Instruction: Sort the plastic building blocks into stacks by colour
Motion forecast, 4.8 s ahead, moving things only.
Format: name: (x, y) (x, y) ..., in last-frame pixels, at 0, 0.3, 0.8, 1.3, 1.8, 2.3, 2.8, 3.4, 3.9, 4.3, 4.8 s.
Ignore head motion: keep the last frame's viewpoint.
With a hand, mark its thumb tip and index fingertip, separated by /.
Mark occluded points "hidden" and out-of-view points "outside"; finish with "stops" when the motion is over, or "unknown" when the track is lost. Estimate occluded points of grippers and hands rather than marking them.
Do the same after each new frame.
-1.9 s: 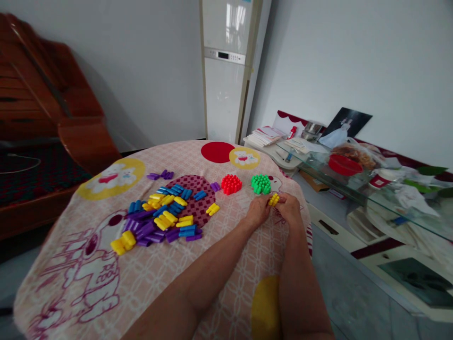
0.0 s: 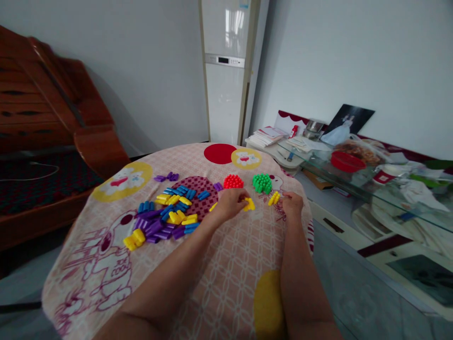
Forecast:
yellow building block: (248, 205) (271, 207) (271, 207) (261, 197) (261, 203) (259, 200) (267, 198) stops
yellow building block: (162, 199) (162, 199) (162, 199) (162, 199) (162, 199) (162, 199) (162, 199) (162, 199) (162, 199) (171, 190) (181, 180)
left hand: (244, 202)/(249, 200) (266, 205)/(274, 205) (269, 210)/(275, 208) (255, 201)/(263, 193) (262, 197)/(259, 192) (262, 204)/(260, 196) (264, 205)/(268, 195) (266, 203)/(270, 196) (246, 194)/(249, 188) (169, 190)/(164, 186) (183, 185)/(183, 177)
right hand: (283, 198)/(279, 193) (283, 198)/(278, 192) (284, 199)/(280, 192) (284, 195)/(279, 192) (275, 190)/(279, 190) (267, 200)/(270, 193) (271, 204)/(269, 192) (272, 203)/(268, 193) (285, 190)/(282, 194) stops

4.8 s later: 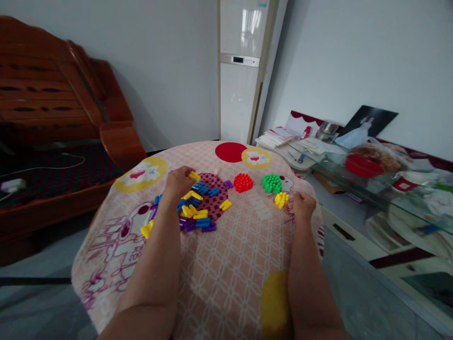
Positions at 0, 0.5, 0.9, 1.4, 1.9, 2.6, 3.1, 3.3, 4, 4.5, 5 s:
yellow building block: (194, 176) (272, 201) (272, 200) (275, 197) (276, 198) (276, 199) (276, 199) (276, 199) hidden hidden hidden
yellow building block: (188, 195) (188, 195) (188, 195) (188, 195) (188, 195) (192, 188) (195, 184) (225, 182) (275, 201) stops
left hand: (195, 181)/(195, 173) (267, 204)/(276, 201) (272, 205)/(275, 196) (274, 204)/(278, 192) (272, 203)/(279, 191) (208, 188)/(208, 183) (190, 185)/(191, 186) (220, 181)/(224, 180) (275, 207)/(276, 197) (274, 209)/(274, 196) (236, 186)/(235, 181)

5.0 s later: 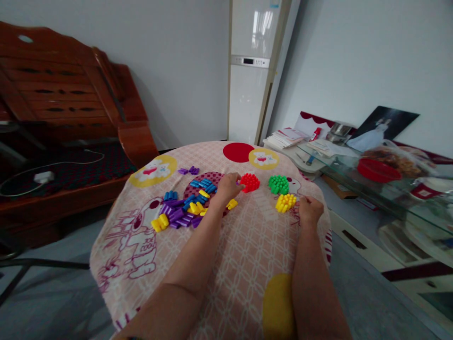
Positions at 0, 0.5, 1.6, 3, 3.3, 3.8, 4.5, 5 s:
yellow building block: (208, 211) (208, 211) (298, 217) (294, 202) (296, 204) (295, 205) (295, 205) hidden
yellow building block: (163, 221) (163, 221) (163, 221) (163, 221) (163, 221) (163, 221) (199, 230) (244, 211)
yellow building block: (156, 225) (156, 225) (156, 225) (156, 225) (156, 225) (156, 225) (195, 234) (213, 222)
left hand: (243, 186)/(242, 180) (179, 183)/(178, 180) (166, 203)/(164, 201) (163, 203)/(161, 198) (171, 204)/(167, 199) (167, 207)/(173, 198) (195, 216)/(192, 208) (240, 206)/(241, 198)
right hand: (302, 198)/(297, 199) (239, 198)/(239, 195) (307, 219)/(301, 211) (294, 209)/(293, 198) (298, 209)/(303, 198) (309, 213)/(307, 204) (309, 213)/(306, 206) (273, 215)/(274, 208)

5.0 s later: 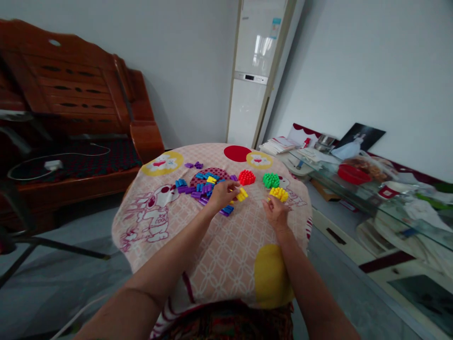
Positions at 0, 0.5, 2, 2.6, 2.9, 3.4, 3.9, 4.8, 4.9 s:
yellow building block: (242, 195) (272, 195) (275, 195) hidden hidden hidden hidden hidden hidden
yellow building block: (215, 206) (229, 198) (246, 196) (280, 201) (281, 201) (281, 201) hidden hidden hidden
yellow building block: (232, 193) (232, 193) (232, 193) (232, 193) (232, 193) (233, 193) (234, 193) (276, 191) (277, 191)
left hand: (238, 192)/(240, 187) (252, 200)/(255, 197) (245, 201)/(246, 193) (250, 205)/(255, 197) (247, 203)/(252, 197) (239, 195)/(243, 190) (231, 196)/(234, 190) (274, 201)/(278, 198) (274, 201)/(279, 197)
right hand: (265, 202)/(266, 197) (271, 199)/(274, 195) (264, 202)/(262, 201) (283, 203)/(283, 201) (289, 204)/(288, 201) (282, 204)/(286, 204) (284, 201)/(283, 204) (292, 202)/(288, 204) (292, 202)/(288, 204)

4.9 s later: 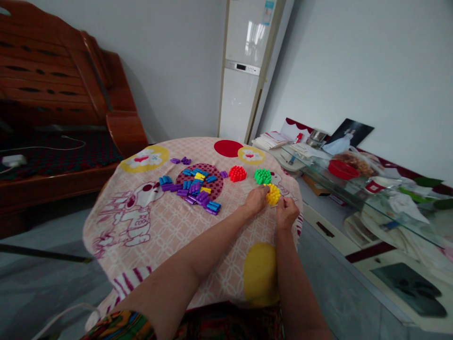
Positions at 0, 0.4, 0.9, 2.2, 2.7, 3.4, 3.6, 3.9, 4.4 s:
yellow building block: (200, 177) (200, 177) hidden (261, 187) (261, 189) (260, 190) (260, 190) (260, 190) hidden
yellow building block: (205, 190) (205, 190) (205, 190) (205, 190) (205, 190) hidden hidden hidden (255, 198)
left hand: (265, 198)/(270, 194) (234, 181)/(236, 176) (204, 177)/(206, 175) (258, 186)/(258, 184) (259, 191)/(262, 186) (221, 187)/(224, 182) (208, 192)/(211, 190) (222, 184)/(223, 184) (251, 196)/(257, 193)

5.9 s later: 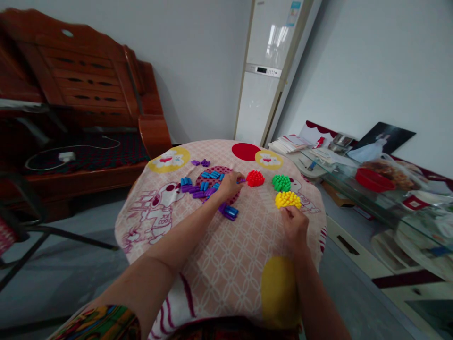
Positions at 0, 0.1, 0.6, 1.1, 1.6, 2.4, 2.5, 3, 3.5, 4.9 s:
blue building block: (231, 212) (231, 212) (227, 196) (232, 193) (236, 190) (236, 192) (236, 192) (258, 192) stops
blue building block: (186, 181) (186, 181) (186, 181) (186, 181) (186, 181) (186, 181) (186, 181) (186, 181) (187, 183) (255, 195)
left hand: (241, 184)/(245, 179) (233, 180)/(236, 176) (215, 174)/(218, 171) (216, 177)/(220, 175) (217, 181)/(221, 179) (220, 183)/(226, 181) (215, 180)/(220, 176) (187, 173)/(184, 174) (188, 180)/(185, 181) (260, 205)/(258, 198)
right hand: (281, 210)/(280, 211) (259, 216)/(260, 211) (226, 201)/(226, 196) (235, 196)/(238, 195) (237, 196)/(240, 196) (231, 196)/(229, 193) (236, 196)/(234, 194) (257, 192)/(257, 194) (262, 190)/(262, 191) (266, 183)/(263, 192)

